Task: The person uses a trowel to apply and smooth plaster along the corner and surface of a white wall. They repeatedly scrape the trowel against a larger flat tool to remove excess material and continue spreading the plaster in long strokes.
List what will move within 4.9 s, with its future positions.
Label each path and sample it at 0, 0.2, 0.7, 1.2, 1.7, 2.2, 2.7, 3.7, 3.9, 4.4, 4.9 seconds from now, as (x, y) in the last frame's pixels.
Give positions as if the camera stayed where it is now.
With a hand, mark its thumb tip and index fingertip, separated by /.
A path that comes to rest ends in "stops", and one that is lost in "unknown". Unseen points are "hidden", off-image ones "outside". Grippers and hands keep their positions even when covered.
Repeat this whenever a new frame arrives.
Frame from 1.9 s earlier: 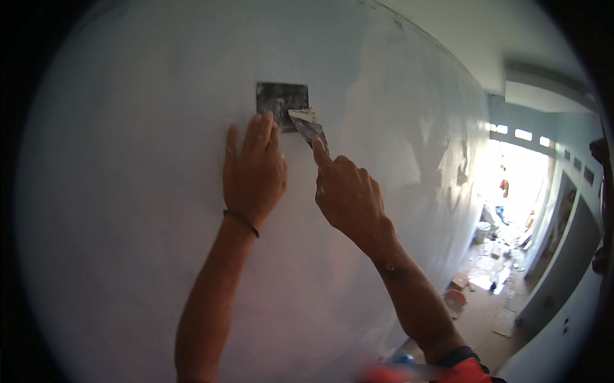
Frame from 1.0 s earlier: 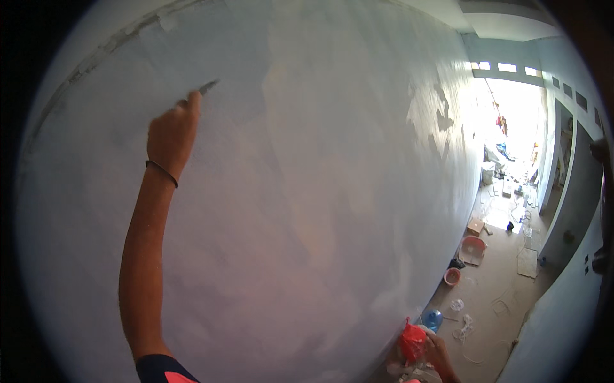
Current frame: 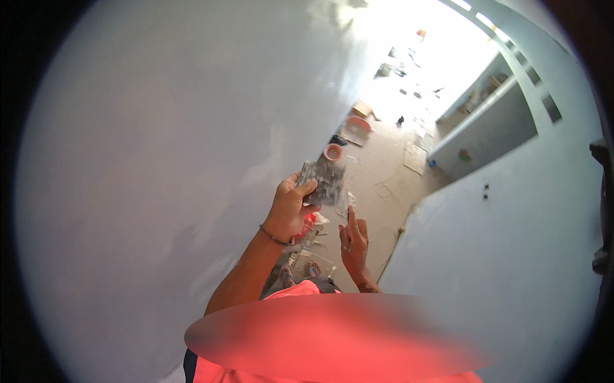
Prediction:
dark square metal scraper plate: (321, 183) (396, 174) (407, 207) (302, 81) hidden outside outside hidden hidden (335, 186) (347, 201)
putty knife with wooden handle: (350, 208) (384, 260) (417, 251) (371, 236) (186, 9) outside outside (383, 278) (367, 308) (369, 233) (361, 220)
left hand: (319, 175)/(321, 168) (392, 174)/(386, 157) (407, 209)/(403, 198) (286, 85)/(270, 87) unknown
right hand: (340, 233)/(350, 212) (374, 266)/(386, 251) (411, 258)/(418, 250) (362, 249)/(358, 247) (201, 66)/(205, 15) (246, 43)/(254, 6) outside (380, 276)/(374, 279) (363, 308)/(360, 310) (365, 261)/(372, 241) (355, 256)/(360, 229)

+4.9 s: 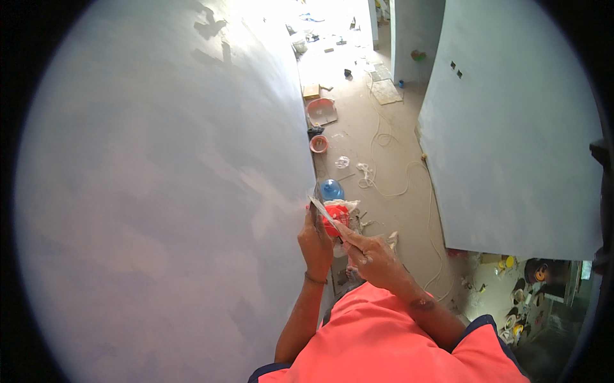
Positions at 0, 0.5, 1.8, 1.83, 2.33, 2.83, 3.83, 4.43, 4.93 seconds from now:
dark square metal scraper plate: (316, 209) (326, 222) (355, 201) (356, 200) (361, 195) (354, 191) (356, 207) (357, 210) (360, 180)
putty knife with wooden handle: (331, 219) (351, 232) (378, 181) (377, 179) (380, 190) (378, 182) (383, 229) (382, 250) (409, 202)
left hand: (317, 216)/(312, 204) (326, 227)/(322, 214) (353, 205)/(350, 195) (354, 205)/(351, 195) (367, 195)/(355, 183) (361, 194)/(352, 182) (345, 184)/(351, 194) (351, 186)/(356, 195) (356, 194)/(353, 190)
right hand: (349, 252)/(337, 226) (355, 256)/(345, 235) (372, 198)/(368, 196) (371, 197)/(367, 193) (406, 223)/(390, 195) (398, 204)/(386, 177) (415, 240)/(389, 223) (418, 237)/(397, 218) (417, 204)/(399, 205)

